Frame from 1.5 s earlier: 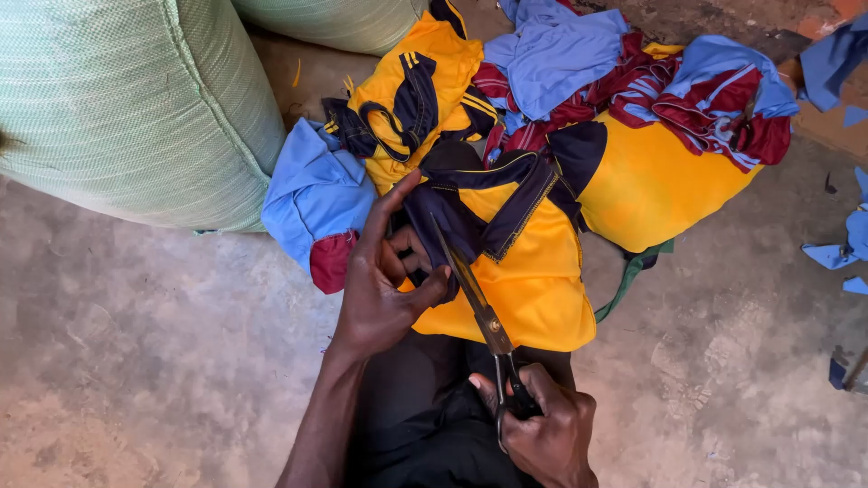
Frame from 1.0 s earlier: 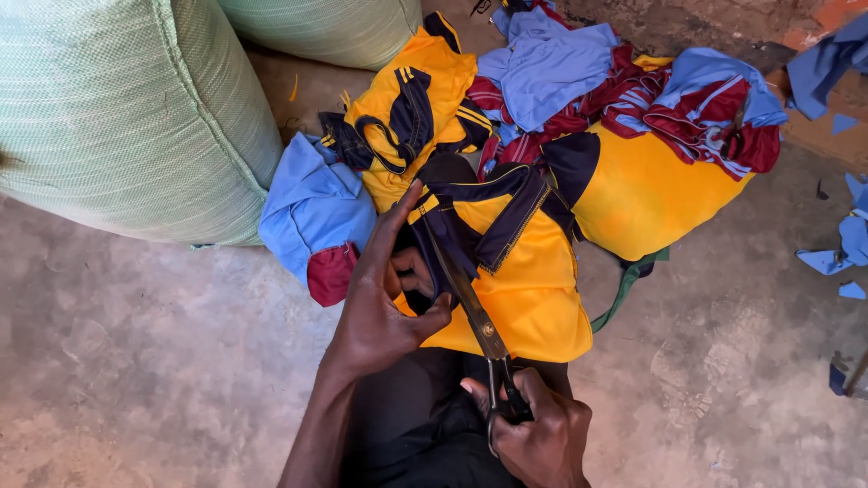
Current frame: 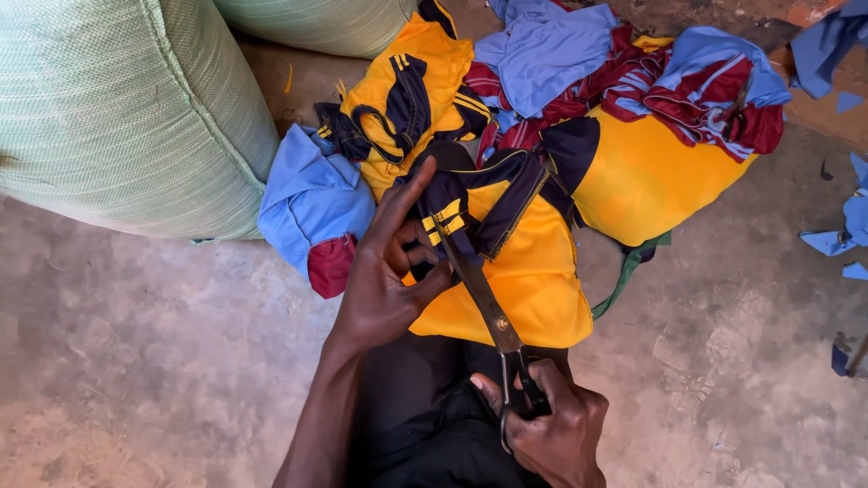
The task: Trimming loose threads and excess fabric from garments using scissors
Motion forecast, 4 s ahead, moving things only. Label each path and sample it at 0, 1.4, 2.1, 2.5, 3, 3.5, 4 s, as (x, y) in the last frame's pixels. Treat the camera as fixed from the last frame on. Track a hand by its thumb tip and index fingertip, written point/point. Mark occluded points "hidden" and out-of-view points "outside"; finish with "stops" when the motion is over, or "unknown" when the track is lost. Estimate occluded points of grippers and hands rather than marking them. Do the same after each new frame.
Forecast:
left hand: (462, 260)/(430, 162) (456, 251)/(417, 150) (470, 279)/(431, 184) (462, 276)/(404, 185) (469, 301)/(415, 175) (437, 256)/(415, 199) (448, 263)/(411, 195)
right hand: (480, 380)/(530, 390) (472, 380)/(530, 382) (481, 377)/(534, 402) (486, 388)/(543, 390) (484, 388)/(540, 387) (487, 396)/(541, 394) (494, 393)/(541, 401)

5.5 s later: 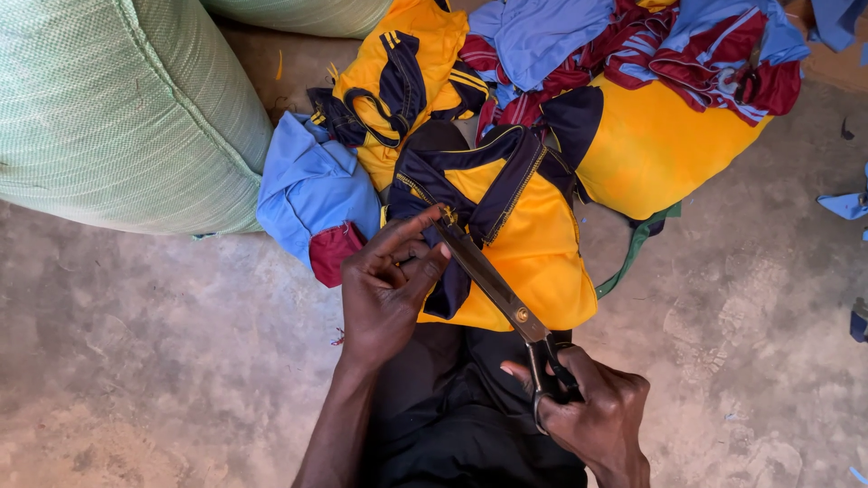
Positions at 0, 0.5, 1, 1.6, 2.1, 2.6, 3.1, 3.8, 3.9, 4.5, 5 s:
large black-handled scissors: (521, 314) (514, 312) (530, 335) (531, 333) (532, 311) (524, 328) (530, 313) (523, 289) (518, 291) (593, 277) (602, 287)
yellow and navy collared jersey: (498, 233) (498, 233) (495, 235) (493, 237) (496, 238) (487, 236) (489, 236) (488, 237) (486, 235) (475, 236) (500, 236)
small navy and yellow fabric scrap: hidden hidden hidden hidden hidden hidden hidden hidden hidden (463, 238) (423, 237)
left hand: (443, 250)/(436, 216) (450, 256)/(440, 217) (424, 255)/(400, 192) (409, 259)/(414, 211) (421, 261)/(395, 233) (398, 244)/(384, 209) (410, 249)/(401, 213) (358, 238)/(338, 202) (425, 236)/(394, 193) (235, 222)/(217, 209) (456, 218)/(469, 216)
right hand: (509, 363)/(561, 378) (499, 370)/(554, 371) (522, 387)/(567, 390) (531, 379)/(569, 391) (533, 363)/(568, 382) (564, 368)/(570, 372) (565, 377)/(568, 366) (547, 353)/(556, 351) (553, 364)/(555, 349) (589, 332)/(604, 332) (592, 344)/(607, 346)

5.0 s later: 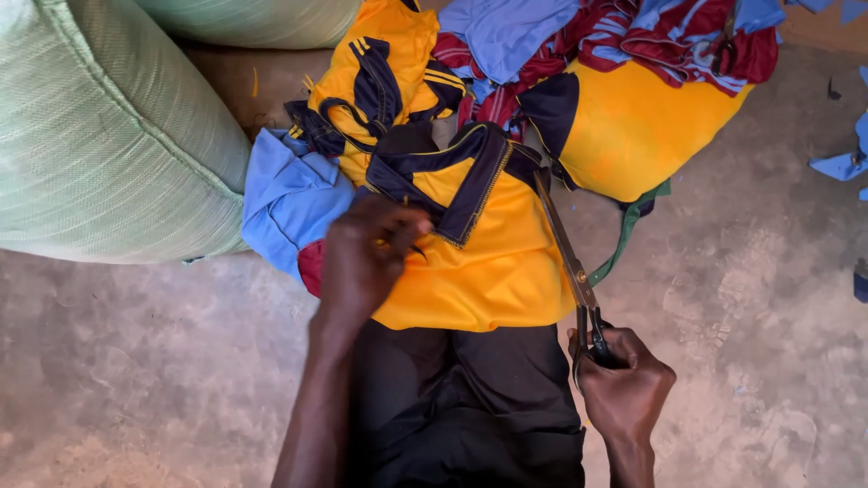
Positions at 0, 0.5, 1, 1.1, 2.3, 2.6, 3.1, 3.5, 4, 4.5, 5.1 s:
large black-handled scissors: (579, 277) (589, 277) (681, 313) (683, 316) (500, 360) (500, 356) (498, 348) (493, 348) (505, 348) (500, 363) (498, 357)
yellow and navy collared jersey: (464, 237) (469, 238) (545, 243) (536, 235) (422, 243) (421, 247) (419, 249) (424, 247) stops
small navy and yellow fabric scrap: (404, 241) (260, 178) stops
left hand: (418, 224)/(430, 220) (501, 141)/(483, 110) (728, 181)/(742, 158) (595, 176)/(597, 153) (316, 284)/(285, 227) (375, 300)/(322, 235) (380, 303)/(357, 253) (392, 304)/(367, 255) (375, 302)/(364, 271) (358, 295)/(349, 257) (359, 292)/(340, 253)
right hand: (574, 335)/(590, 336) (581, 334)/(596, 333) (649, 362)/(651, 362) (648, 354)/(657, 363) (508, 414)/(541, 401) (548, 424)/(548, 393) (550, 399)/(538, 418) (496, 387)/(534, 403) (495, 404)/(538, 423) (551, 408)/(544, 409) (528, 384)/(548, 399)

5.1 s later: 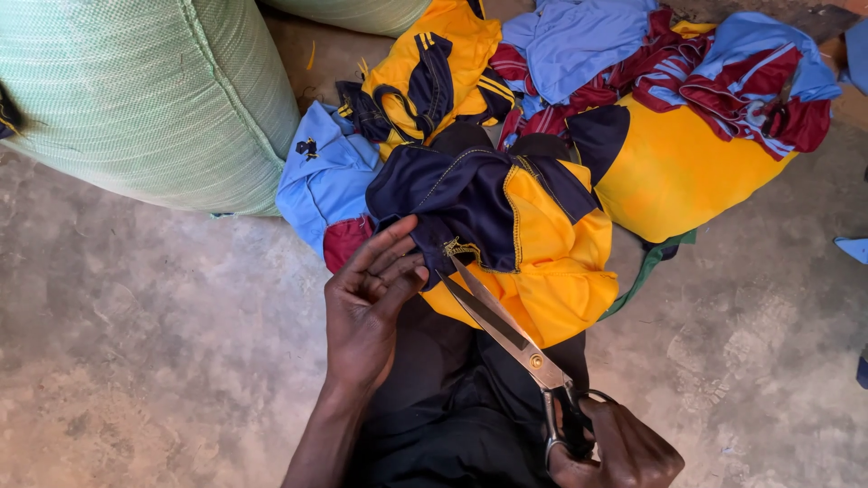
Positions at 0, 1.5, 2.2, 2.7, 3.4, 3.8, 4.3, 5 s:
large black-handled scissors: (536, 361) (543, 347) (543, 348) (535, 370) (521, 361) (512, 354) (503, 349) (498, 346)
left hand: (423, 270)/(410, 229) (461, 274)/(440, 230) (443, 283)/(435, 230) (449, 276)/(433, 228) (456, 285)/(421, 209) (465, 297)/(424, 204) (459, 290)/(420, 203) (468, 314)/(409, 195)
right hand: (564, 392)/(581, 410) (573, 375)/(581, 397) (553, 390)/(578, 402) (552, 406)/(572, 427) (519, 402)/(557, 417) (506, 402)/(549, 419) (493, 402)/(546, 411) (481, 402)/(538, 424)

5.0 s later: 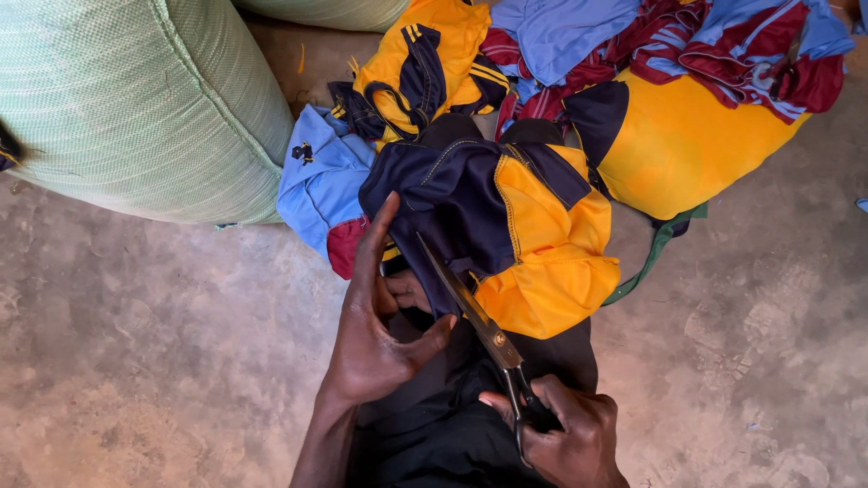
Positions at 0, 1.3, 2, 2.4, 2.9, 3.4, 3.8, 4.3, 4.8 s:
left hand: (459, 313)/(389, 197) (428, 277)/(381, 205) (454, 311)/(377, 205) (438, 285)/(418, 202) (415, 261)/(363, 179) (422, 268)/(372, 182) (437, 268)/(376, 185) (453, 286)/(380, 184) (418, 261)/(396, 202)
right hand: (484, 398)/(543, 417) (477, 399)/(543, 426) (478, 402)/(546, 415) (483, 396)/(544, 394) (484, 389)/(541, 383) (479, 386)/(535, 380) (474, 387)/(537, 378) (481, 386)/(541, 379) (490, 382)/(559, 420)

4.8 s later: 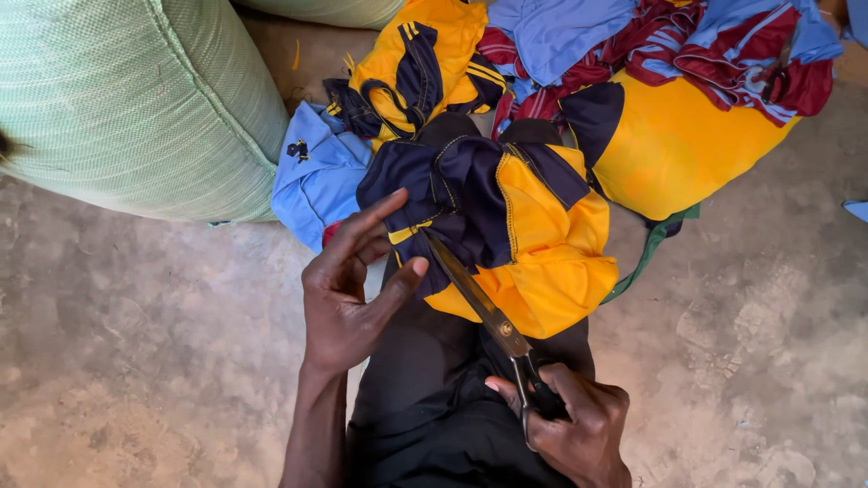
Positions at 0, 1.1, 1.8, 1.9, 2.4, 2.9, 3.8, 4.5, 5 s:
large black-handled scissors: (505, 329) (520, 334) (533, 333) (529, 338) (523, 339) (523, 340) (520, 332) (531, 332) (523, 365)
left hand: (421, 262)/(398, 202) (459, 271)/(421, 200) (444, 256)/(429, 195) (444, 250)/(430, 194) (457, 272)/(425, 199) (465, 280)/(420, 197) (480, 298)/(431, 208) (480, 285)/(438, 207) (436, 237)/(436, 219)
right hand: (489, 382)/(558, 421) (506, 383)/(565, 408) (518, 384)/(568, 402) (516, 387)/(570, 400) (510, 390)/(563, 401) (510, 394)/(565, 418) (505, 389)/(559, 409) (523, 386)/(574, 411) (528, 417)/(569, 431)

